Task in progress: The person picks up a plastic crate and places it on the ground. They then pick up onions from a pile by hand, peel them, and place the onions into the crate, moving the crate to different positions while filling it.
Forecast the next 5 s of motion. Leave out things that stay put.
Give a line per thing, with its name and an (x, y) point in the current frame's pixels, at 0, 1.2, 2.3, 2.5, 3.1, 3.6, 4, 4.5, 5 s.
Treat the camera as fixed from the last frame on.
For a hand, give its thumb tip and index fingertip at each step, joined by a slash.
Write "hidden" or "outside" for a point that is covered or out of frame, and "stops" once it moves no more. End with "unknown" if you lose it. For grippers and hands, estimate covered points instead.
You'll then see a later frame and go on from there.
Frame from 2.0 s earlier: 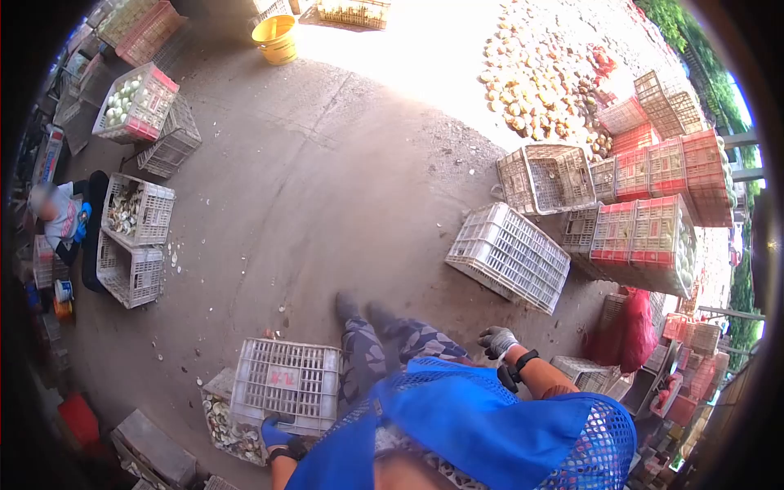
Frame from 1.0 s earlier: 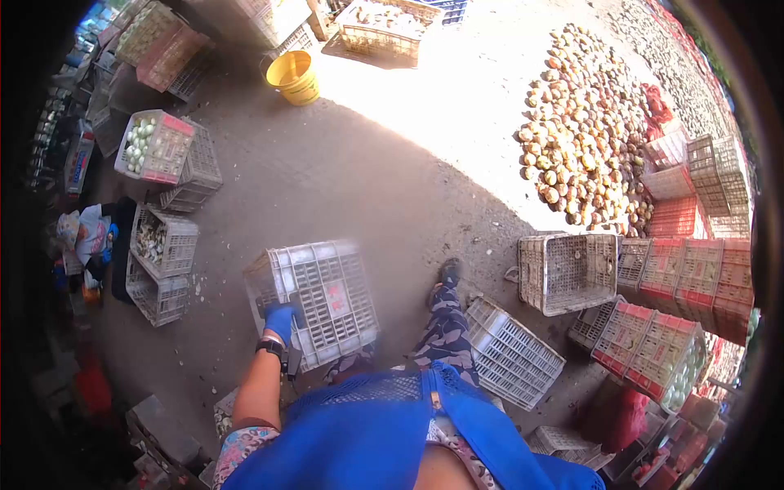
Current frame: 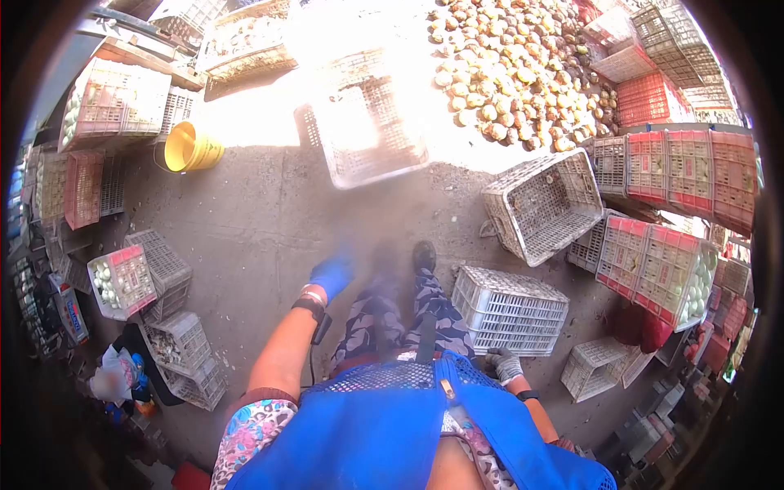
left hand: (353, 274)/(347, 260) (298, 321)/(295, 314) (363, 330)/(360, 318) (360, 270)/(352, 264) (349, 223)/(341, 215) (353, 250)/(347, 245) (416, 145)/(399, 139) (423, 117)/(413, 120) (432, 103)/(427, 99)
right hand: (485, 356)/(485, 351) (499, 341)/(501, 335) (554, 266)/(552, 261) (560, 270)/(558, 266) (554, 276)/(552, 275) (563, 256)/(563, 252) (573, 189)/(576, 187) (568, 192)/(573, 198) (504, 115)/(503, 105)

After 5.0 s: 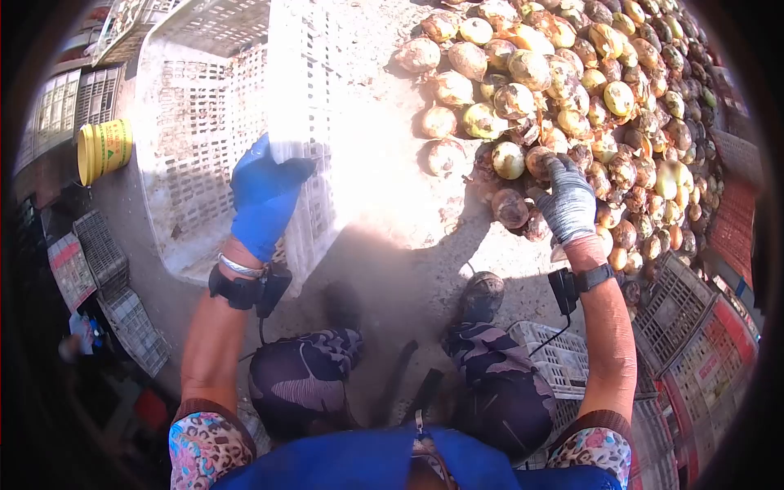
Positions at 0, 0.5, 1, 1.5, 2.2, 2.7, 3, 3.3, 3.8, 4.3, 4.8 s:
white plastic crate: (233, 135) (241, 133) (242, 140) (244, 141) (243, 151) (245, 155) (245, 151) (249, 154) (242, 147) (246, 151) (249, 151)
golden onion: (543, 163) (460, 66) (212, 168) (212, 168) (212, 168) hidden hidden hidden hidden hidden hidden
large brown onion: hidden hidden (521, 45) outside (248, 74) stops
green onion with dark patches: (508, 159) (508, 159) (508, 159) (508, 159) (508, 159) (409, 86) (263, 92) stops
small pinkish onion: hidden (433, 125) (433, 125) (433, 125) (433, 125) (433, 125) (428, 121) (355, 113) (214, 121) stops
whitish onion: (443, 157) (443, 157) (443, 157) (443, 157) (443, 157) (443, 157) (443, 157) (443, 157) (428, 165) (154, 110) (263, 121)
left hand: (309, 158)/(301, 141) (307, 154)/(297, 137) (301, 155)/(292, 140) (304, 154)/(294, 139) (300, 140)/(291, 133) (305, 142)/(290, 135) (303, 150)/(291, 143) (302, 147)/(292, 149) (300, 141)/(284, 135) (303, 139)/(288, 134) (303, 139)/(292, 134)
right hand: (541, 192)/(550, 163) (437, 78)/(444, 30) (507, 64)/(512, 50) outside (455, 97)/(464, 64) (432, 63)/(426, 38) (423, 132)/(426, 108) (407, 104)/(419, 80) (426, 168)/(422, 145) (427, 96)/(436, 70) (428, 64)/(446, 52)

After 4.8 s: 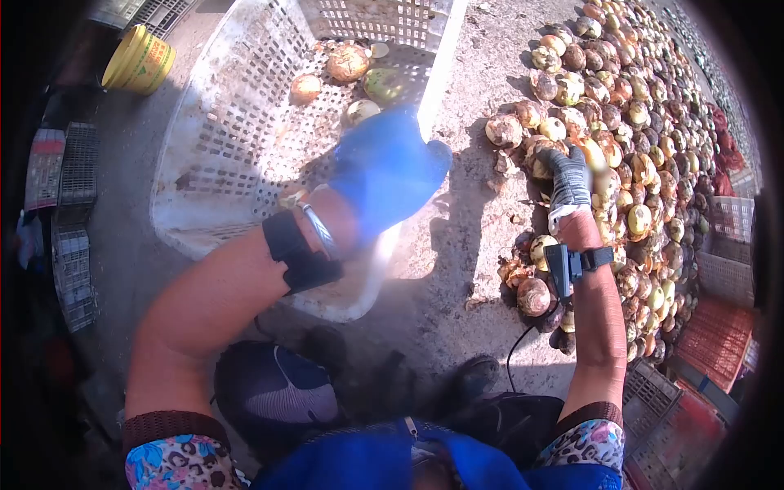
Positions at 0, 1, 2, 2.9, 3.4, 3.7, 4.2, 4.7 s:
white plastic crate: (304, 141) (303, 132) (311, 154) (316, 154) (285, 151) (292, 153) (329, 147) (319, 152)
pale orange onion: (503, 130) (391, 24) hidden hidden hidden hidden hidden hidden
pale yellow onion: (544, 251) (544, 251) (538, 255) (290, 149) (290, 149) (290, 149) hidden hidden
reddish brown onion: (533, 296) (533, 296) (533, 296) (533, 296) (522, 282) (539, 124) hidden hidden
round brown onion: (564, 280) (564, 280) (564, 280) (564, 280) (564, 280) (564, 280) (563, 290) (360, 48)
right hand: (539, 142)/(545, 139) (491, 127)/(508, 104) (533, 255)/(526, 239) (590, 196)/(585, 185) (522, 305)/(533, 273) (678, 236)/(655, 157) (554, 278)/(566, 262) (580, 264)/(594, 240)

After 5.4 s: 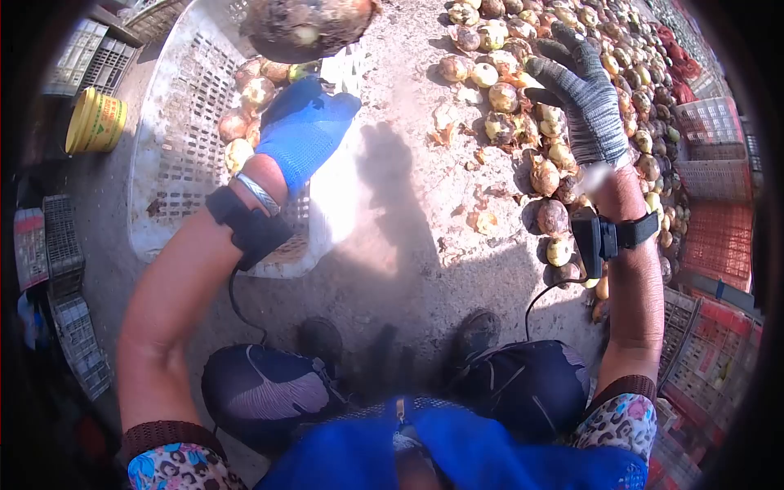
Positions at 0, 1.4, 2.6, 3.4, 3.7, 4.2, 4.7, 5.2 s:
white plastic crate: (243, 122) (278, 80) (275, 142) (261, 141) (277, 135) (286, 111) (281, 112) (297, 92)
mottled green onion: (500, 127) (500, 127) (500, 127) (483, 42) (173, 119) (222, 220) stops
yellow onion: hidden hidden (515, 108) (515, 108) (515, 108) (515, 108) (473, 92) (259, 46)
left hand: (344, 99)/(335, 99) (348, 96)/(342, 88) (353, 160)/(344, 131) (353, 158)/(343, 143) (358, 154)/(342, 128) (361, 151)/(354, 133) (348, 153)/(346, 127) (352, 160)/(343, 126)
right hand: (540, 63)/(544, 33) (546, 124)/(558, 107) (528, 64)/(536, 53) (486, 51)/(493, 31) (514, 98)/(528, 84) (512, 116)/(518, 96) (450, 104)/(456, 98) (474, 77)/(476, 51)

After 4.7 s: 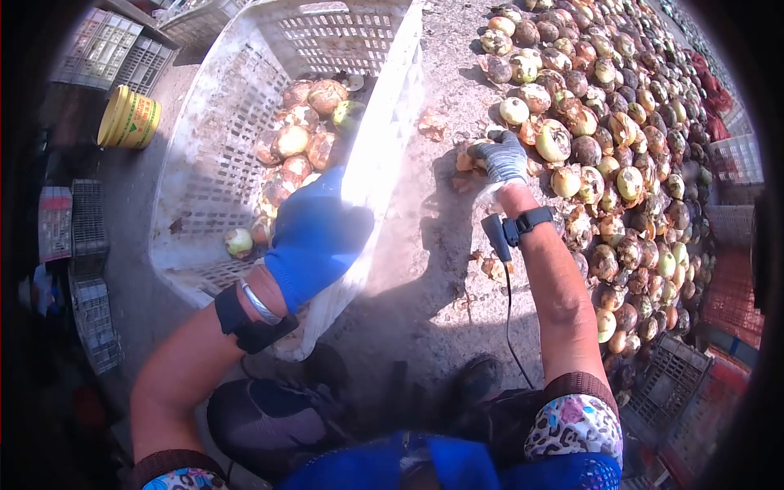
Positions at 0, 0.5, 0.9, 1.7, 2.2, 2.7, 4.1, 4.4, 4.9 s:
white plastic crate: (288, 159) (305, 138) (320, 132) (321, 129) (303, 159) (299, 154) (327, 150) (331, 154) (305, 185)
yellow onion: (480, 157) (244, 114) hidden hidden hidden hidden hidden hidden hidden
large green-striped onion: hidden hidden hidden hidden (581, 120) (581, 120) (581, 120) (581, 120) (499, 81)
dusty brown onion: hidden hidden hidden (534, 97) (508, 35) hidden hidden hidden hidden
right hand: (475, 144)/(482, 137) (502, 116)/(505, 86) (500, 127)/(514, 111) (525, 100)/(527, 90) (567, 54)/(535, 32) (526, 137)/(549, 124) (580, 179)/(595, 176) (567, 188)/(578, 171) (611, 131)/(584, 99)

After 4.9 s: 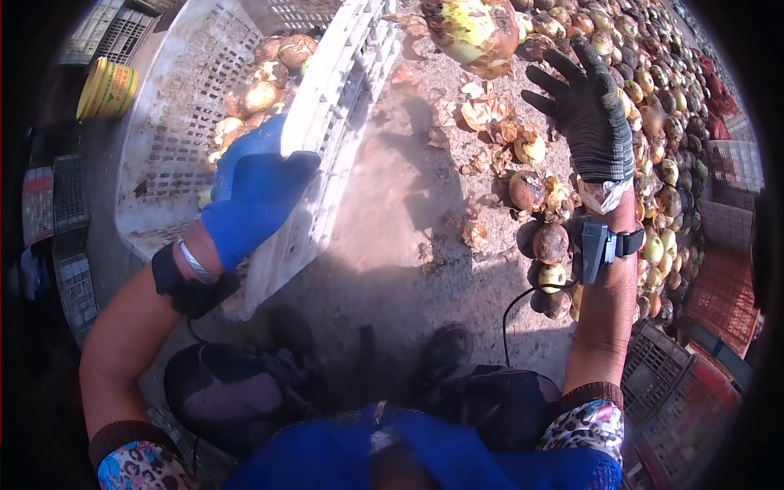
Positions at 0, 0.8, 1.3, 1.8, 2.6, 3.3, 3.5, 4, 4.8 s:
white plastic crate: (251, 135) (235, 161) (238, 171) (197, 126) (211, 123) (221, 121) (216, 123) (210, 127) (203, 140)
large green-striped onion: (472, 27) hidden hidden (238, 167) stops
cream yellow onion: (529, 147) (176, 53) hidden hidden hidden hidden hidden hidden hidden
copper brown onion: (527, 190) (527, 190) (500, 81) hidden hidden hidden hidden hidden hidden
left hand: (307, 153)/(306, 125) (310, 146)/(305, 132) (312, 152)/(304, 137) (309, 159)/(300, 151) (325, 165)/(326, 159) (340, 148)/(331, 144) (336, 150)/(327, 145) (328, 148)/(320, 145) (314, 153)/(309, 149)
right hand: (600, 86)/(570, 52) (526, 134)/(541, 110) (616, 139)/(578, 72) (550, 200)/(562, 174) (472, 237)/(465, 220) (475, 255)/(477, 230) (474, 257)/(475, 232) (465, 252)/(476, 233) (526, 176)/(531, 163)

